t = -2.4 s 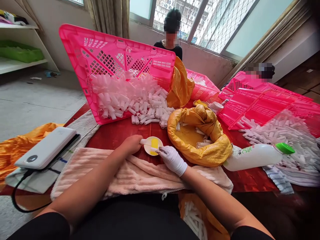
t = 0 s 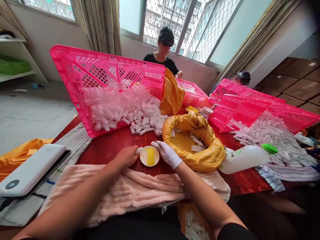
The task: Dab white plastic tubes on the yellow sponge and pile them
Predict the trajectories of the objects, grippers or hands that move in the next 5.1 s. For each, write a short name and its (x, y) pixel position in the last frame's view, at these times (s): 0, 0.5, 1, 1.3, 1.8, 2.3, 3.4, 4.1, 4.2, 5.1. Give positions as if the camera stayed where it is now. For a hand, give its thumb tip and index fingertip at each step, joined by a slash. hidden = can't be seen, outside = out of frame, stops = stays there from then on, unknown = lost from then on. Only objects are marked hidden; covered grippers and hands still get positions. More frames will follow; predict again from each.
white plastic tube: (155, 145) (154, 153) (153, 157) (152, 162) (150, 148) (155, 161) hidden hidden hidden hidden
translucent tube cap: (139, 150) (141, 150) (141, 150) (140, 149) (142, 149) (150, 162) hidden hidden hidden hidden
white plastic tube: hidden hidden hidden hidden hidden hidden hidden (154, 151) (154, 153) (152, 160)
left hand: (139, 154)/(139, 152) (139, 154)/(139, 153) (139, 153)/(139, 152) (140, 152)/(138, 152) (142, 153)/(141, 150) (155, 169)/(152, 169) (133, 158)/(135, 157) (139, 153)/(137, 152) stops
right hand: (157, 146)/(154, 143) (159, 155)/(154, 153) (159, 160)/(154, 157) (155, 168)/(150, 168) (155, 147)/(153, 144) (157, 151)/(157, 160) unknown

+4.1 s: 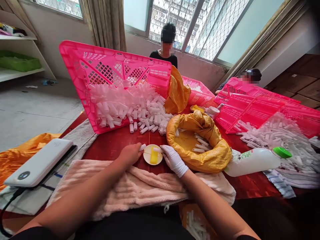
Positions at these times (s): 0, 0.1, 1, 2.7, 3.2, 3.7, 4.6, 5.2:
white plastic tube: (158, 149) (157, 151) (156, 159) hidden hidden hidden hidden hidden
white plastic tube: hidden hidden hidden hidden hidden (158, 149) (153, 159) (157, 164)
translucent tube cap: hidden hidden hidden hidden (142, 145) (143, 149) (143, 147) (151, 165)
left hand: (143, 151)/(141, 150) (143, 151)/(141, 150) (143, 152)/(140, 150) (145, 130)/(145, 130) (139, 148)/(140, 147) (142, 152)/(141, 151) (143, 151)/(142, 149) (158, 171)/(154, 173)
right hand: (163, 154)/(158, 149) (164, 155)/(158, 151) (160, 161)/(156, 157) (229, 211)/(225, 208) (195, 146)/(195, 145) (161, 152)/(156, 148) (158, 160)/(153, 158) (160, 154)/(160, 163)

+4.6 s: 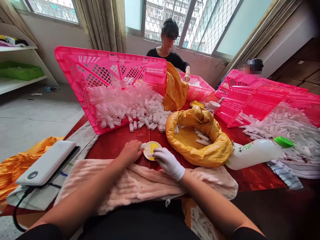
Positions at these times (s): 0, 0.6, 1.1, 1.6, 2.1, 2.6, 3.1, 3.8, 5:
translucent tube cap: (143, 145) (151, 161) hidden hidden hidden hidden hidden hidden hidden
white plastic tube: hidden hidden hidden (199, 133) (157, 144) (156, 151) (152, 155) (159, 153) hidden
translucent tube cap: hidden hidden (131, 128) (142, 144) (143, 145) (144, 145) (142, 144) (155, 155) hidden
left hand: (143, 149)/(142, 148) (158, 167)/(154, 169) (129, 129)/(132, 128) (144, 146)/(142, 145) (143, 149)/(142, 147) (144, 148)/(144, 146) (143, 148)/(141, 146) (158, 159)/(154, 159) (137, 149)/(140, 148)
right hand: (157, 156)/(153, 155) (158, 151)/(159, 159) (228, 200)/(226, 196) (195, 138)/(198, 137) (161, 148)/(156, 144) (162, 153)/(156, 151) (156, 158)/(152, 156) (161, 146)/(163, 154) unknown

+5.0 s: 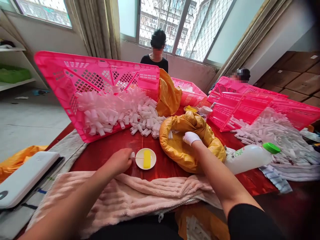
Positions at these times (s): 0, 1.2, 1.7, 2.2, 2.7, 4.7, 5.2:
white plastic tube: hidden (148, 162) (146, 153) (152, 155) (153, 158) hidden hidden
translucent tube cap: (132, 155) (136, 153) (138, 154) (144, 157) (149, 159) hidden hidden
white plastic tube: hidden hidden hidden hidden hidden (178, 134) (150, 154)
left hand: (129, 158)/(131, 156) (136, 157)/(135, 156) (139, 159)/(138, 155) (145, 162)/(144, 158) (150, 163)/(147, 161) (132, 158)/(132, 157) (134, 157)/(134, 158)

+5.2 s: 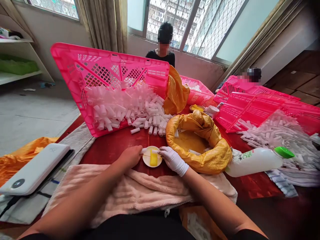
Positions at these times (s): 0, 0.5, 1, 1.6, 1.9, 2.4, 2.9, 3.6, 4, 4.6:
white plastic tube: (157, 151) (156, 156) (155, 155) (160, 169) (168, 177) hidden hidden hidden hidden hidden
translucent tube cap: (144, 151) (143, 151) (145, 151) (154, 171) (162, 178) hidden hidden hidden hidden hidden
translucent tube cap: hidden hidden hidden hidden hidden (138, 130) (142, 148) (144, 150) stops
left hand: (141, 154)/(140, 154) (141, 154)/(141, 154) (144, 153)/(144, 151) (161, 177)/(154, 179) (168, 183)/(162, 184) (135, 133)/(135, 132) (140, 152)/(139, 151) (143, 154)/(141, 154) (142, 154)/(141, 154) (144, 153)/(142, 151)
right hand: (161, 154)/(155, 154) (161, 160)/(158, 154) (160, 155)/(159, 149) (163, 159)/(165, 168) (172, 163)/(170, 173) (231, 221)/(229, 220) unknown

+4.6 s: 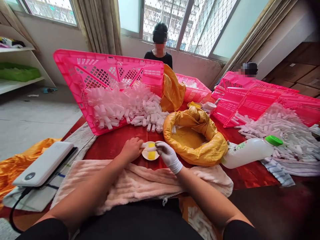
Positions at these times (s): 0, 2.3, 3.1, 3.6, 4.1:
yellow sponge on a stick: (151, 151) (151, 151) (151, 151) (151, 151) (149, 144)
white plastic tube: hidden hidden hidden (176, 139) (159, 150)
left hand: (143, 147)/(141, 146) (137, 146)/(137, 147) (139, 150)/(139, 151) (138, 149)/(136, 151) (135, 146)/(135, 147)
right hand: (156, 151)/(154, 149) (212, 122)/(212, 119) (185, 141)/(181, 138) (177, 138)/(172, 137) (160, 150)/(159, 149)

